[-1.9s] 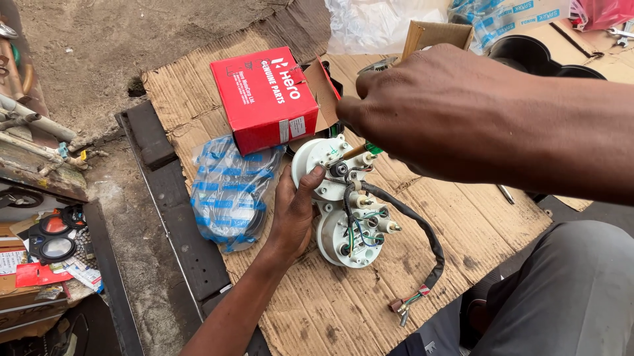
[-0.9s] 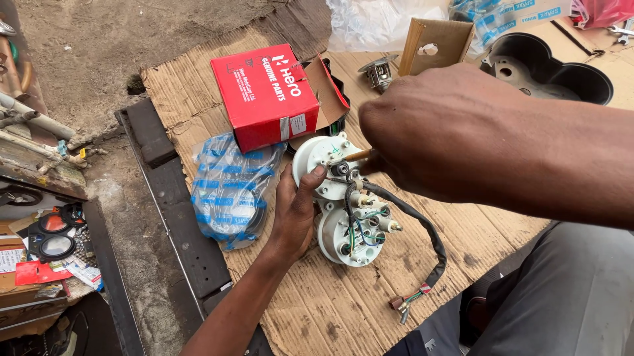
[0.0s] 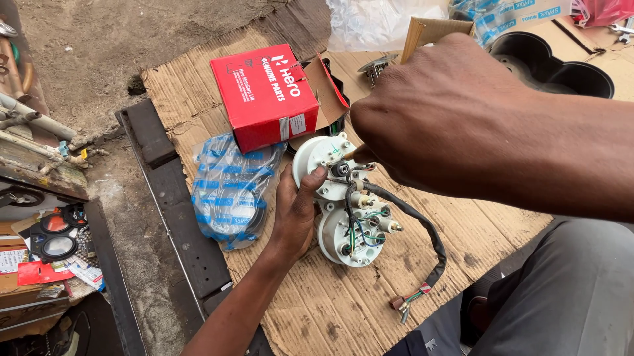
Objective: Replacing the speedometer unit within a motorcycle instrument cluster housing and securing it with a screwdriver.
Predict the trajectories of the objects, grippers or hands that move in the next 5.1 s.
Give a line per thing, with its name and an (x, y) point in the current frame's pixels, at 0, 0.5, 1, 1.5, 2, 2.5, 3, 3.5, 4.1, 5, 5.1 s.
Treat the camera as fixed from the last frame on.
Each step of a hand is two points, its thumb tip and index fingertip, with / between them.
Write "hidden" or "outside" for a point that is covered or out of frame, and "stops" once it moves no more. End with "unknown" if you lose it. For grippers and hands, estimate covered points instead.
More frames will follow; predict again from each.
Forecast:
green-handled screwdriver with yellow sleeve: (356, 153) (364, 153) (363, 152) (367, 149) (362, 147) (360, 147) (367, 140) (343, 171) (347, 174) (350, 167) (343, 167)
right hand: (382, 148)/(413, 136) (379, 154)/(412, 138) (382, 152)/(416, 129) (390, 154)/(415, 138) (376, 146)/(400, 129) (381, 148)/(403, 129) (343, 183)/(370, 157) (345, 178)/(347, 157) (348, 181)/(343, 152) (338, 187)/(332, 147) (336, 180)/(350, 148)

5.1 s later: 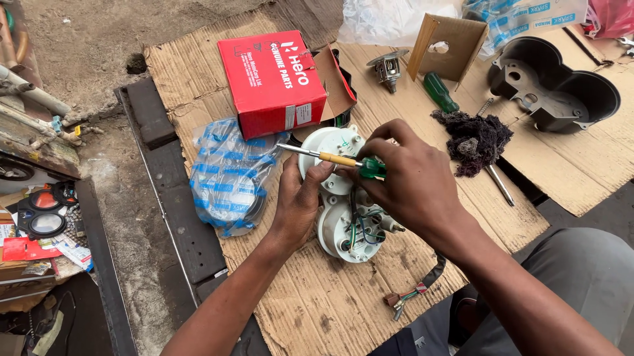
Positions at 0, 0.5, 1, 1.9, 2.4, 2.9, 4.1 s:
green-handled screwdriver with yellow sleeve: (355, 163) (357, 169) (351, 173) (356, 165) (351, 167) (351, 164) (382, 149)
right hand: (347, 175)/(363, 144) (348, 188)/(343, 139) (352, 185)/(349, 151) (359, 187)/(347, 158) (351, 184)/(364, 156) (344, 181)/(361, 149) (368, 184)/(380, 159)

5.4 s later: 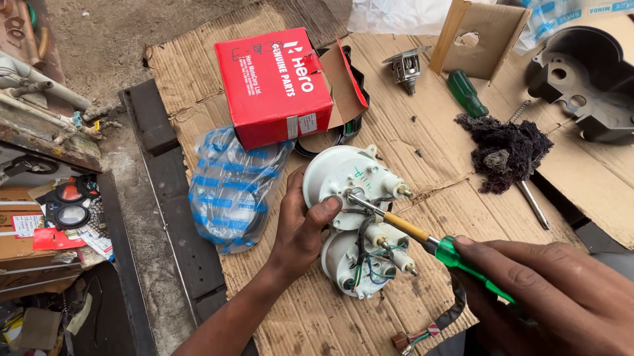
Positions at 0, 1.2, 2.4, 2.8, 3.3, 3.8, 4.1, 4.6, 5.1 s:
white twin-dial instrument cluster with wiring: (357, 220) (353, 226) (345, 223) (344, 223) (341, 222) (346, 224) (348, 224) (347, 233) (352, 233)
green-handled screwdriver with yellow sleeve: (431, 242) outside (271, 310) hidden (236, 328) (345, 319) (410, 314) (461, 353) outside
left hand: (333, 203)/(332, 167) (335, 202)/(329, 170) (320, 192)/(321, 168) (320, 192)/(322, 169) (313, 190)/(320, 168) (314, 188)/(327, 166) (313, 184)/(325, 164) (324, 203)/(322, 157) (299, 163)/(338, 135)
right hand: (456, 273)/(454, 237) (459, 285)/(446, 242) (436, 216)/(471, 215) (412, 213)/(442, 208) (415, 204)/(445, 198) (402, 214)/(425, 190) (413, 226)/(423, 218) (438, 226)/(419, 197) (495, 267)/(443, 221)

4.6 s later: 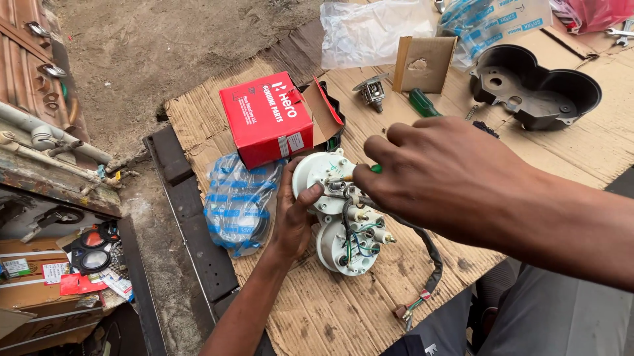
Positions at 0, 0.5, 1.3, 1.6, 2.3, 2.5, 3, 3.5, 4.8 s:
white twin-dial instrument cluster with wiring: (339, 214) (341, 210) (333, 204) (312, 206) (312, 209) (314, 208) (309, 211) (311, 210) (314, 205)
green-handled screwdriver with yellow sleeve: (363, 173) (427, 219) (465, 194) (440, 166) (392, 171) stops
left hand: (317, 188)/(313, 158) (293, 156)/(322, 137) (307, 154)/(330, 138) (263, 163)/(295, 142) (267, 164)/(300, 150) (270, 162)/(303, 148) (269, 165)/(302, 149) (268, 168)/(301, 151) (265, 164)/(302, 147)
right hand: (400, 187)/(383, 168) (448, 214)/(404, 184) (445, 213)/(418, 178) (423, 187)/(432, 175) (380, 136)/(379, 128) (388, 133)/(389, 128) (323, 215)/(323, 197) (345, 216)/(343, 209) (322, 196)/(327, 182)

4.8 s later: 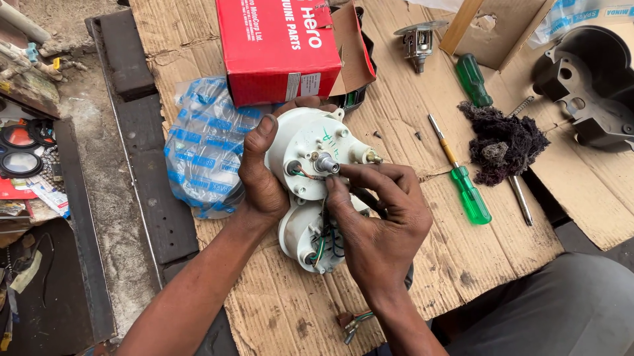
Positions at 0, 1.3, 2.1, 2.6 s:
white twin-dial instrument cluster with wiring: (319, 191) (314, 192) (305, 199) (304, 198)
green-handled screwdriver with yellow sleeve: (458, 169) (458, 169) (471, 166) (420, 198)
left hand: (262, 119)/(317, 103) (269, 124)/(313, 106) (228, 120)/(294, 111) (231, 122)/(295, 109)
right hand: (335, 183)/(345, 164) (337, 177)/(342, 161) (487, 186)/(491, 180) (460, 215)/(453, 174)

